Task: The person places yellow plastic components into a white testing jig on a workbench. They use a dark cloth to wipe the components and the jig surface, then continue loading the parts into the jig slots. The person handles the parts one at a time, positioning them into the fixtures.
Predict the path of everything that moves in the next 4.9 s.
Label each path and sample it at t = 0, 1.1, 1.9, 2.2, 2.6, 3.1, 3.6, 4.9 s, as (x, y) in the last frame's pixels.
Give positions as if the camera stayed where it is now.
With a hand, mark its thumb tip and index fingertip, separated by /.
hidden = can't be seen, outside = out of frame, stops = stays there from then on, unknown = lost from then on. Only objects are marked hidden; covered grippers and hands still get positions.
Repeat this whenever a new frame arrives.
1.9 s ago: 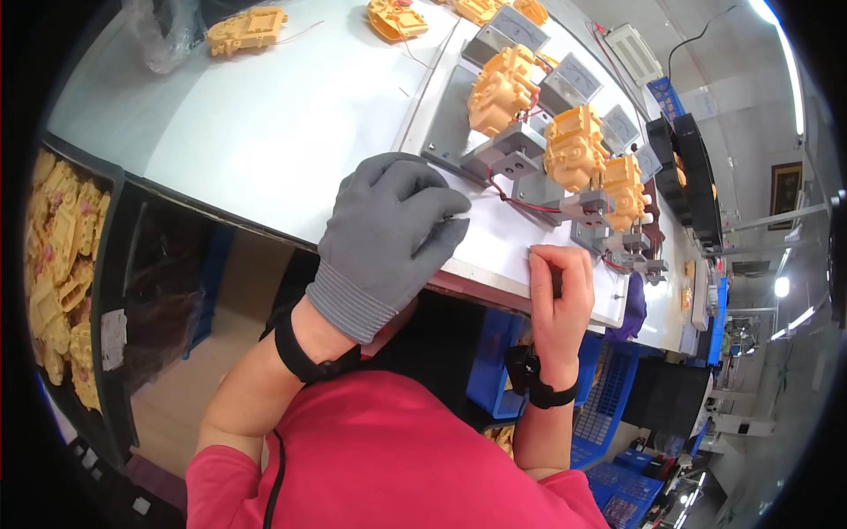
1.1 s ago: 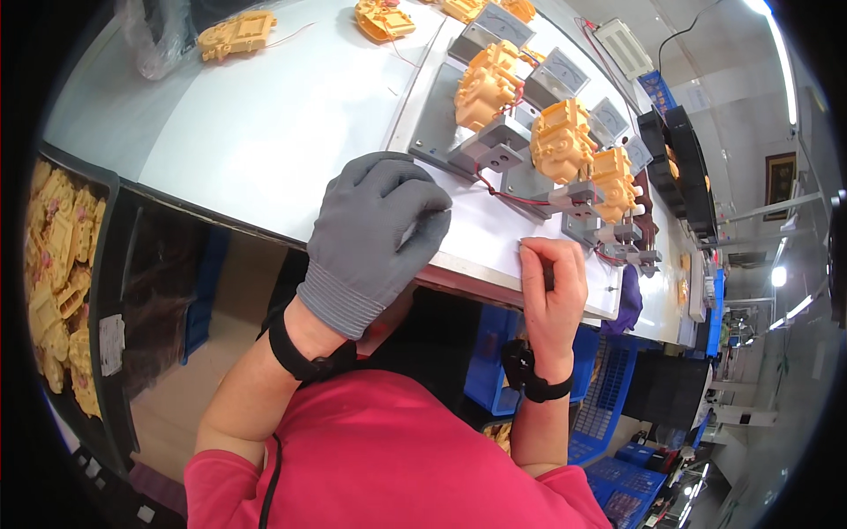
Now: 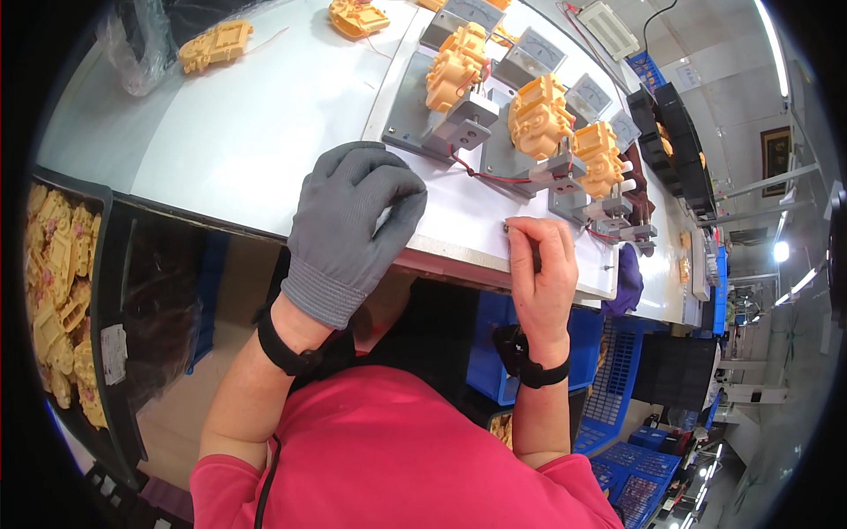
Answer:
right hand: (513, 235)/(516, 226) (572, 251)/(572, 247) (573, 252)/(573, 249) (572, 252)/(574, 248) (572, 252)/(574, 247) (509, 234)/(515, 224) (501, 238)/(508, 228) (499, 238)/(509, 228)

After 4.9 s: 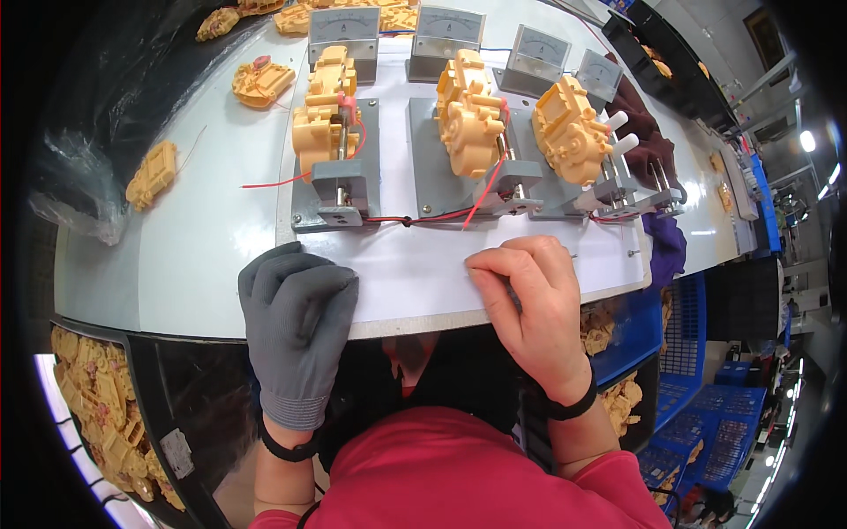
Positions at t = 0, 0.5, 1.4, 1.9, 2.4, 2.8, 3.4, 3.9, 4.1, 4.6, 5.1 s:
left hand: (345, 293)/(340, 278) (320, 285)/(308, 266) (343, 285)/(334, 270) (359, 283)/(349, 268) (341, 283)/(328, 259) (333, 281)/(319, 254) (336, 276)/(321, 251) (356, 279)/(345, 251) (359, 281)/(344, 253) (359, 281)/(349, 260) (359, 286)/(354, 268)
right hand: (477, 272)/(482, 262) (467, 270)/(471, 262) (477, 274)/(485, 258) (396, 274)/(409, 193) (342, 266)/(349, 182) (335, 281)/(342, 186) (341, 275)/(347, 182) (364, 269)/(393, 175) (370, 268)/(403, 192) (373, 265)/(411, 181) (364, 261)/(394, 180)

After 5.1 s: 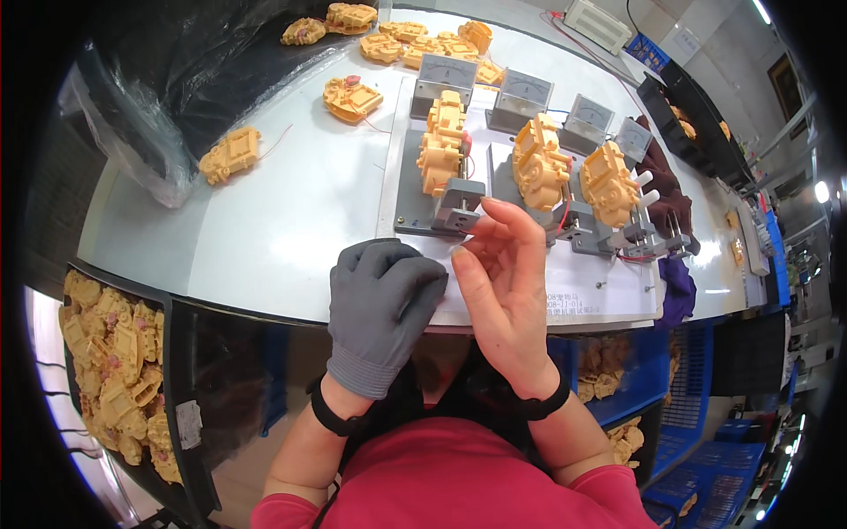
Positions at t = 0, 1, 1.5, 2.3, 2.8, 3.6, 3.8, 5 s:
yellow plastic gearbox: (443, 143) (97, 319) (68, 352) hidden hidden hidden hidden hidden
left hand: (434, 286)/(434, 270) (487, 85)/(441, 61) (75, 366)/(58, 359) (191, 244)/(194, 204) (372, 218)/(370, 173) (537, 167)/(527, 106) (563, 123)/(531, 85) (559, 160)/(527, 133)
right hand: (453, 262)/(485, 203) (450, 258)/(453, 209) (480, 242)/(484, 192) (516, 283)/(523, 243) (531, 286)/(535, 278) (522, 286)/(530, 277) (522, 284)/(529, 278) (533, 258)/(547, 224)

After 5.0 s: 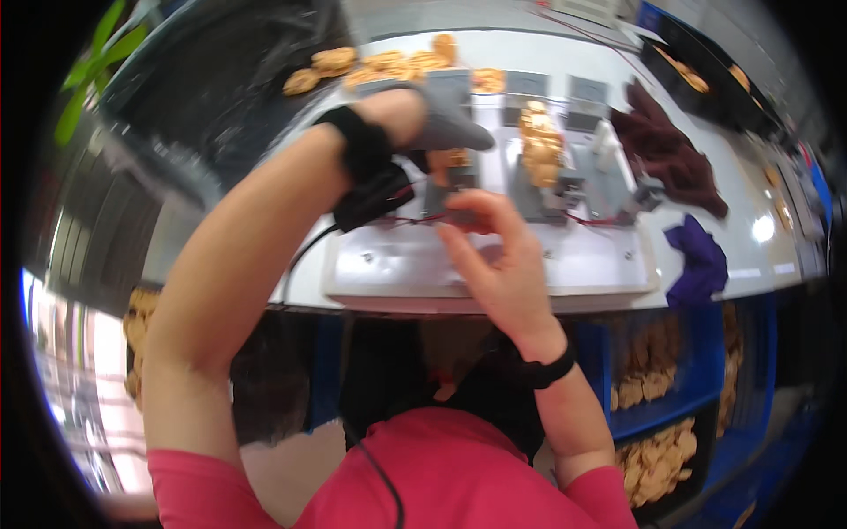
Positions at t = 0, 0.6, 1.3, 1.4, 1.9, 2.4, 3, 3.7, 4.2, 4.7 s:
yellow plastic gearbox: (453, 143) (173, 233) hidden hidden hidden hidden hidden hidden hidden hidden
yellow plastic gearbox: (540, 143) (540, 143) (540, 143) (540, 143) (540, 143) (540, 143) (540, 143) (553, 154) (449, 37) (129, 340)
left hand: (491, 139)/(472, 124) (161, 237)/(153, 206) (256, 222)/(253, 187) (321, 228)/(321, 189) (343, 238)/(345, 204) (344, 235)/(345, 205) (346, 233)/(346, 203) (523, 171)/(567, 139) (363, 128)/(394, 89) (143, 343)/(128, 330)
right hand: (451, 233)/(463, 199) (515, 225)/(520, 187) (559, 258)/(562, 248) (563, 258)/(565, 251) (563, 263)/(567, 257) (559, 263)/(562, 255) (554, 267)/(563, 257) (561, 226)/(577, 196) (599, 223)/(603, 196) (610, 219)/(618, 188)

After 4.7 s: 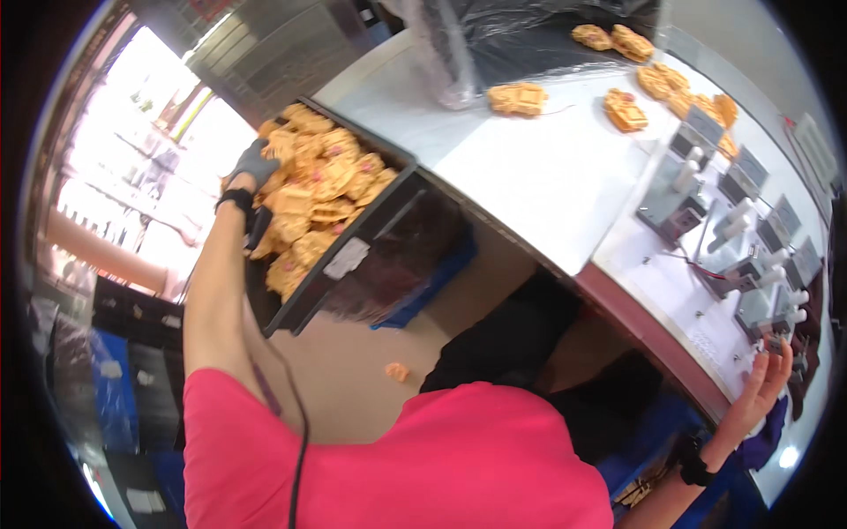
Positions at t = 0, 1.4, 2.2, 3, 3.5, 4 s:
yellow plastic gearbox: (517, 99) (606, 118) (624, 120) (696, 168) stops
left hand: (284, 155)/(273, 134) (574, 78)/(601, 117) (612, 83)/(624, 119) (714, 177)/(710, 158) (647, 115)/(637, 89) (625, 144)/(626, 115)
right hand: (765, 360)/(782, 342) (665, 261)/(697, 225) (649, 261)/(675, 231) (649, 261)/(679, 227) (668, 286)/(701, 257) (660, 306)/(672, 294)

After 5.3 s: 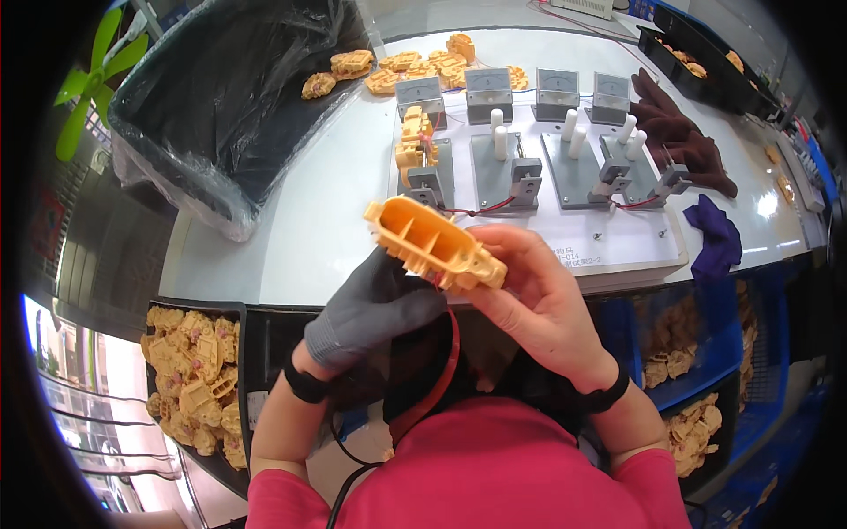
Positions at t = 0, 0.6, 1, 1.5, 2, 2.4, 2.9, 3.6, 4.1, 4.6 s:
yellow plastic gearbox: (434, 245) (414, 209) (415, 203) (440, 208) (445, 108) (460, 88) (491, 122) (503, 138) stops
left hand: (434, 295)/(437, 227) (368, 200)/(409, 207) (364, 181)/(431, 200) (399, 170)/(457, 197) (396, 107)/(433, 131) (494, 64)/(455, 66) (520, 122)/(492, 88) (483, 151)/(493, 125) (470, 144)/(497, 129) (349, 122)/(349, 88)
right hand: (475, 293)/(471, 235) (534, 202)/(546, 170) (526, 214)/(534, 172) (520, 220)/(528, 173) (523, 225)/(526, 195) (524, 222)/(528, 190) (526, 225)/(530, 190) (521, 226)/(532, 182) (532, 216)/(553, 176) (537, 213)/(541, 207)

